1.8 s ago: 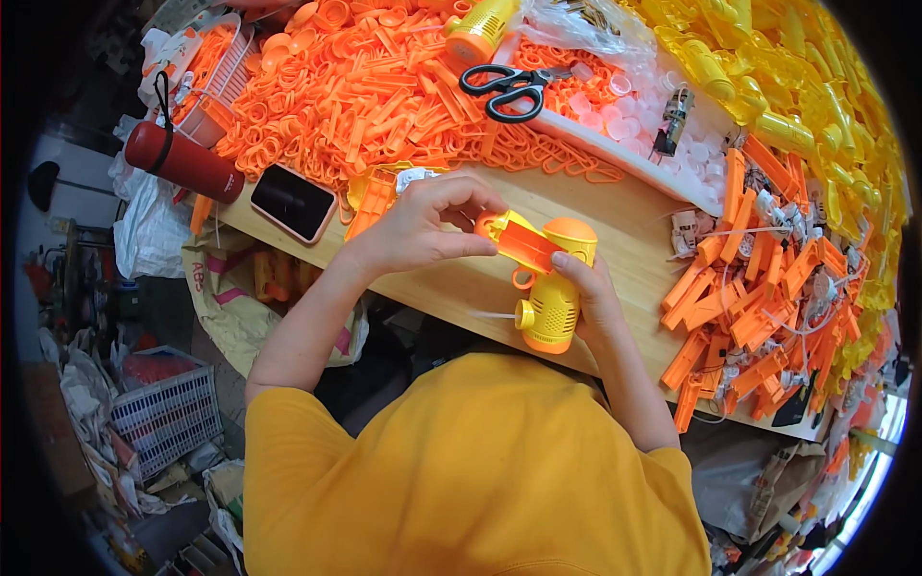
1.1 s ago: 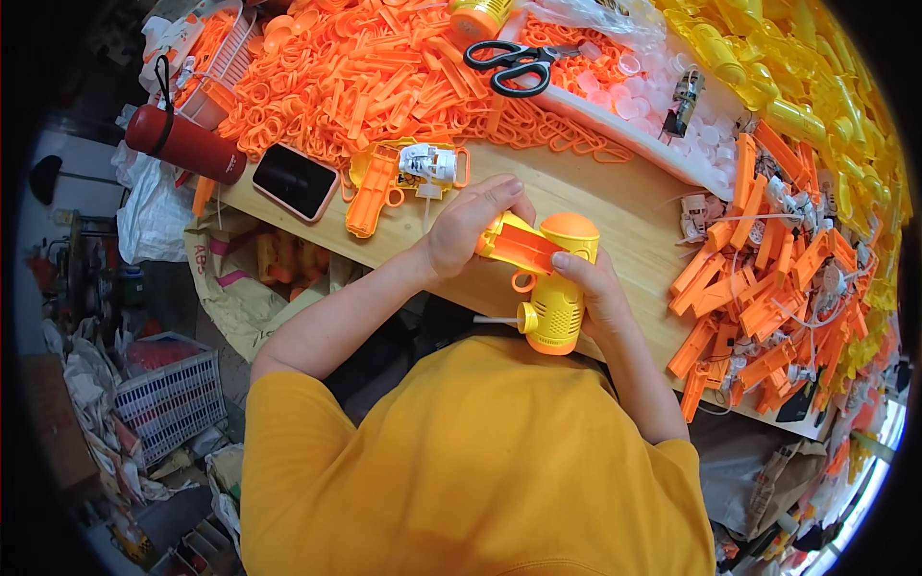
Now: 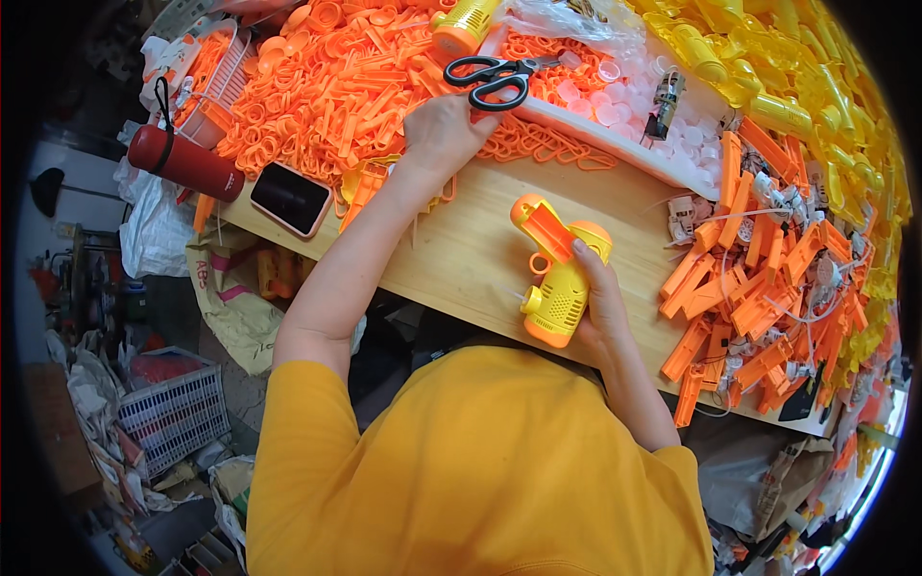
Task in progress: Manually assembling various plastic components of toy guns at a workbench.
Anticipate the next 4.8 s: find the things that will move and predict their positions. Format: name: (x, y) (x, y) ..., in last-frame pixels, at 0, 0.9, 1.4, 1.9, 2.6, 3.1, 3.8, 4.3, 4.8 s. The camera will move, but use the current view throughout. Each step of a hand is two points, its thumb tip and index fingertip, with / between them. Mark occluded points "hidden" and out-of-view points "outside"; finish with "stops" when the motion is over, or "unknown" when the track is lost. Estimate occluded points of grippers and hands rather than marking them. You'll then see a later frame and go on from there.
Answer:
yellow toy gun with orange end caps: (563, 285) (560, 278) (555, 255) (526, 289) (527, 287) (574, 248) (602, 253) (613, 245) (626, 245)
small orange plastic piece: hidden (421, 82) (409, 29) (558, 229) (533, 244) hidden hidden hidden hidden
left hand: (492, 122)/(469, 112) (421, 61)/(417, 71) (423, 43)/(412, 36) (541, 225)/(548, 215) (536, 218)/(550, 208) (324, 87)/(325, 83) (303, 57)/(294, 59) (306, 59)/(301, 62) (487, 186)/(507, 184)
right hand: (578, 241)/(560, 239) (595, 234)/(561, 228) (595, 232)/(556, 228) (590, 226)/(505, 249) (545, 249)/(525, 227) (619, 234)/(561, 217) (644, 242)/(599, 218) (654, 241)/(610, 219) (678, 240)/(626, 206)

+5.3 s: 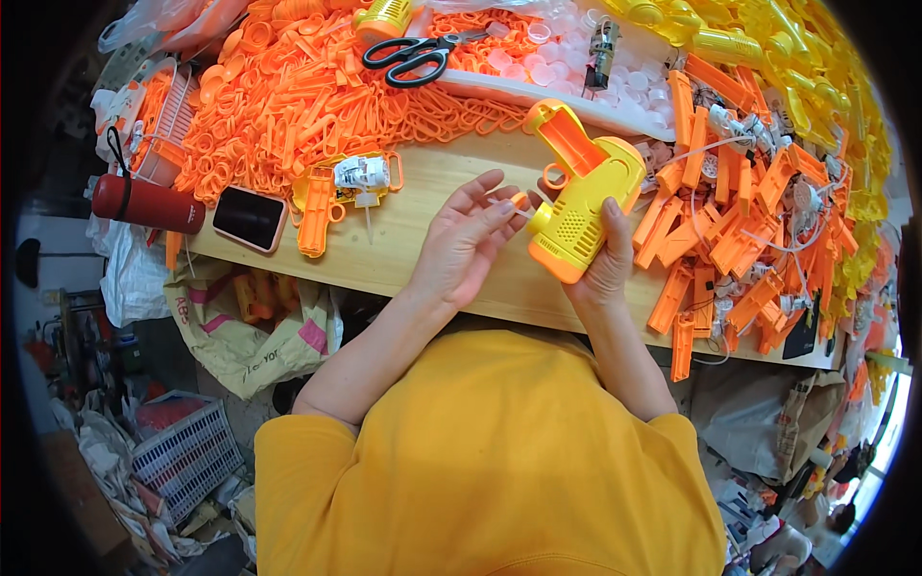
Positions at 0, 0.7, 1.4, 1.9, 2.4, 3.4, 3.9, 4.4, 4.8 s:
yellow toy gun with orange end caps: (586, 207) (577, 188) outside stops
toy gun assembly with orange grip and white motor: (340, 184) (340, 184) (340, 184) (340, 184) (340, 184) (488, 198) (528, 195) (531, 195) (513, 203)
yellow toy gun shell half: outside outside outside outside outside outside outside (654, 2) (503, 58)
left hand: (503, 203)/(503, 177) (568, 262)/(527, 190) outside outside outside (508, 233)/(506, 188) (540, 233)/(545, 187) (540, 230)/(547, 180) (480, 66)/(488, 56)
right hand: (615, 197)/(579, 169) (595, 179)/(557, 163) (509, 185)/(526, 162) (510, 192)/(525, 170) (513, 184)/(527, 163) (548, 157)/(561, 136) (650, 21)/(663, 28) outside/(663, 12) (532, 127)/(531, 115)

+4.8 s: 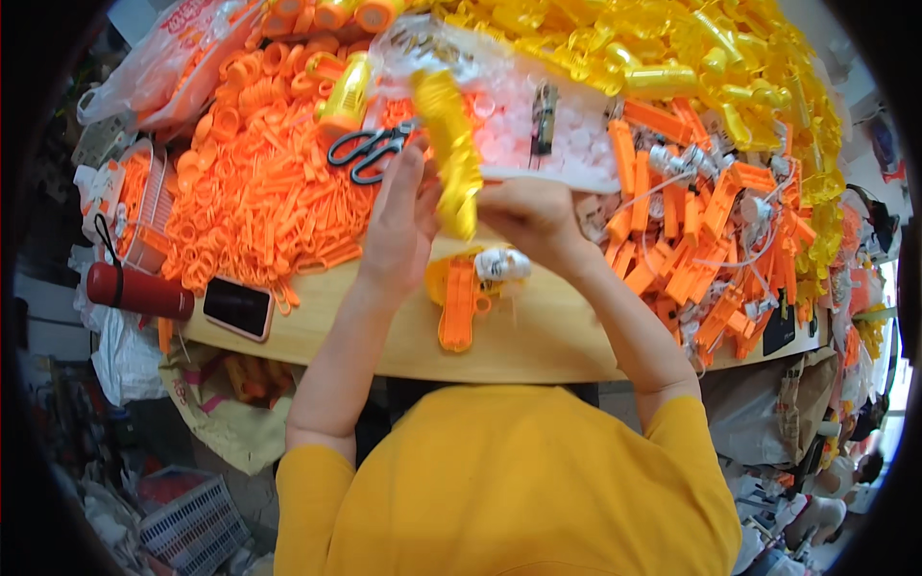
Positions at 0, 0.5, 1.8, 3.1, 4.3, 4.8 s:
toy gun assembly with orange grip and white motor: (473, 279) (473, 279) (469, 292) (503, 298) (511, 295) (502, 278)
yellow toy gun shell half: (449, 147) (443, 228) (485, 266) (505, 290) (512, 304) (505, 287)
left hand: (429, 163)/(436, 147) (467, 232)/(447, 203) (477, 292)/(470, 246) (483, 313)/(484, 275) (475, 301)/(468, 255) (501, 319)/(444, 251)
right hand: (483, 208)/(480, 198) (484, 250)/(491, 239) (548, 259)/(538, 262) (502, 314)/(533, 244) (522, 326)/(555, 261) (542, 278)/(585, 265)

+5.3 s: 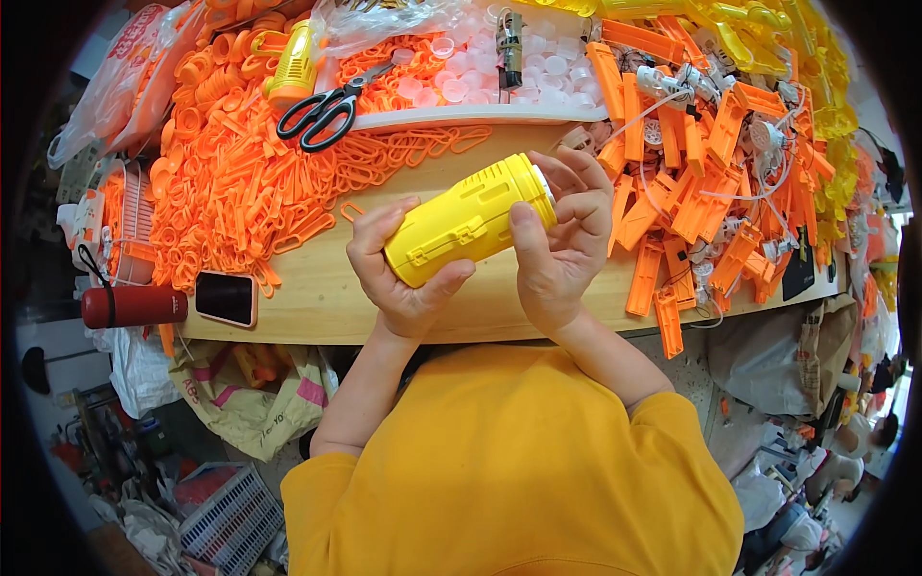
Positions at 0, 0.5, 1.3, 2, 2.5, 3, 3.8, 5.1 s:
toy gun assembly with orange grip and white motor: (468, 226) (475, 229) (480, 261) (499, 191) (458, 275) (446, 282) (489, 231) (457, 263)
yellow toy gun shell half: (474, 235) (481, 237) (481, 269) (506, 184) (463, 267) (454, 273) (498, 234) (460, 246)
left hand: (478, 274)/(396, 216) (461, 269)/(401, 216) (438, 259)/(423, 229) (410, 223)/(416, 189) (338, 183)/(395, 203) (284, 220)/(377, 209) (450, 228)/(449, 222) (458, 280)/(463, 225)
right hand: (515, 207)/(550, 214) (495, 257)/(569, 156) (497, 293)/(509, 218) (535, 191)/(525, 175) (491, 235)/(437, 282) (479, 262)/(437, 288) (504, 227)/(479, 210) (514, 221)/(473, 222)

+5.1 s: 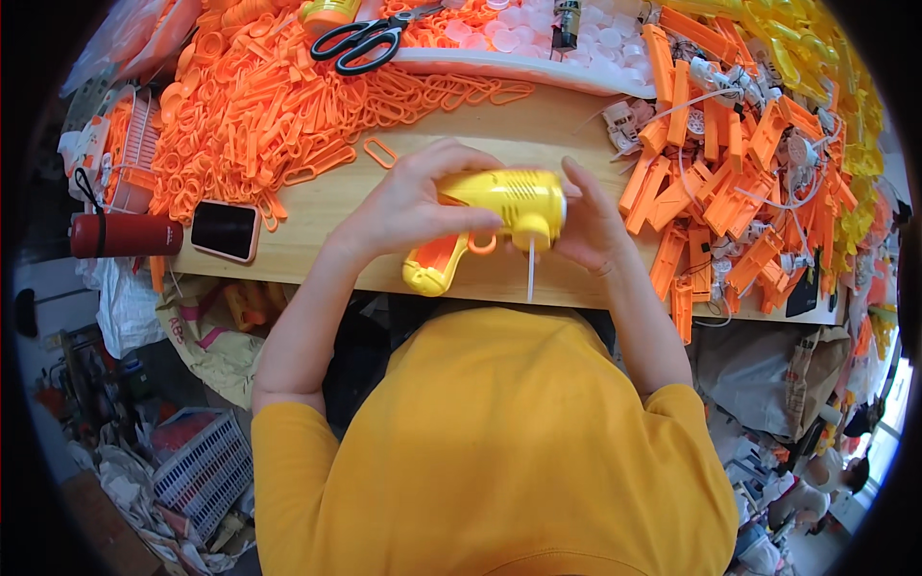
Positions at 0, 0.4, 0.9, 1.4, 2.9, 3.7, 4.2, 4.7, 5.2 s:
toy gun assembly with orange grip and white motor: (487, 213) (485, 214) (482, 221) (484, 221) (488, 222) (491, 213) (518, 221) (539, 213) (544, 223)
yellow toy gun shell half: (493, 196) (482, 198) (479, 204) (481, 204) (484, 205) (484, 195) (503, 211) (538, 231) (544, 249)
left hand: (486, 231)/(499, 174) (492, 227)/(497, 147) (488, 233)/(511, 161) (491, 231)/(507, 168) (494, 233)/(514, 160) (488, 232)/(489, 161) (488, 227)/(511, 167) (493, 241)/(507, 190) (512, 251)/(507, 205)
right hand: (554, 179)/(506, 175) (517, 216)/(518, 149) (512, 221)/(510, 154) (515, 221)/(511, 154) (513, 222)/(515, 157) (532, 233)/(521, 150) (545, 266)/(509, 157) (509, 258)/(540, 152) (501, 265)/(533, 173)

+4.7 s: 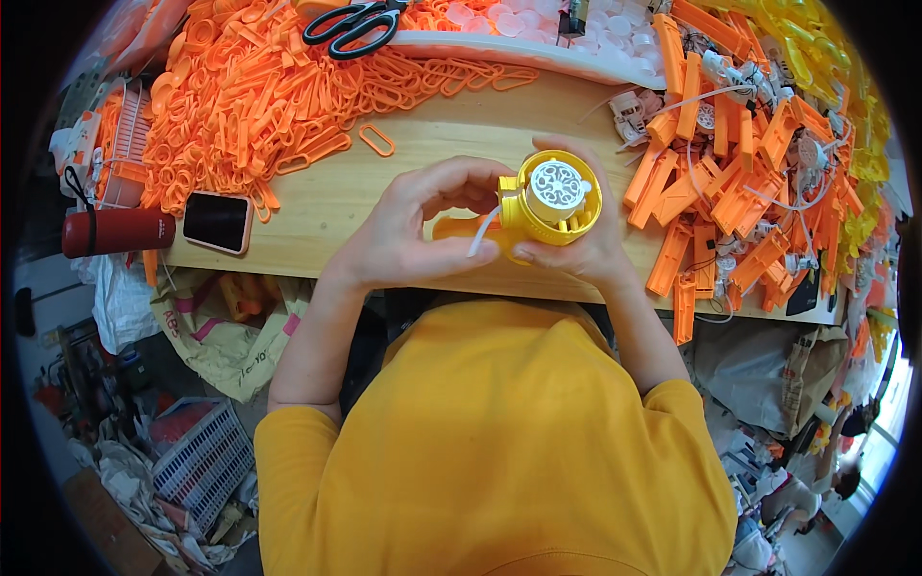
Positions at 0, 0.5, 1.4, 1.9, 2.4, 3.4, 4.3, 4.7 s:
toy gun assembly with orange grip and white motor: (543, 206) (549, 217) (578, 213) (592, 208) (574, 199) (600, 199) (585, 217) (598, 218)
yellow toy gun shell half: (542, 225) (548, 244) (576, 228) (595, 223) (574, 215) (607, 206) (589, 230) (599, 232)
left hand: (495, 235)/(510, 181) (514, 246)/(510, 198) (535, 240)/(527, 209) (559, 230)/(548, 178) (542, 198)/(546, 153) (525, 257)/(531, 184) (531, 241)/(539, 195) (539, 230)/(539, 215)
right hand: (511, 253)/(545, 141) (502, 260)/(537, 164) (583, 230)/(578, 150) (610, 220)/(578, 145) (539, 218)/(574, 140) (626, 205)/(584, 142) (594, 246)/(592, 158) (574, 249)/(591, 162)

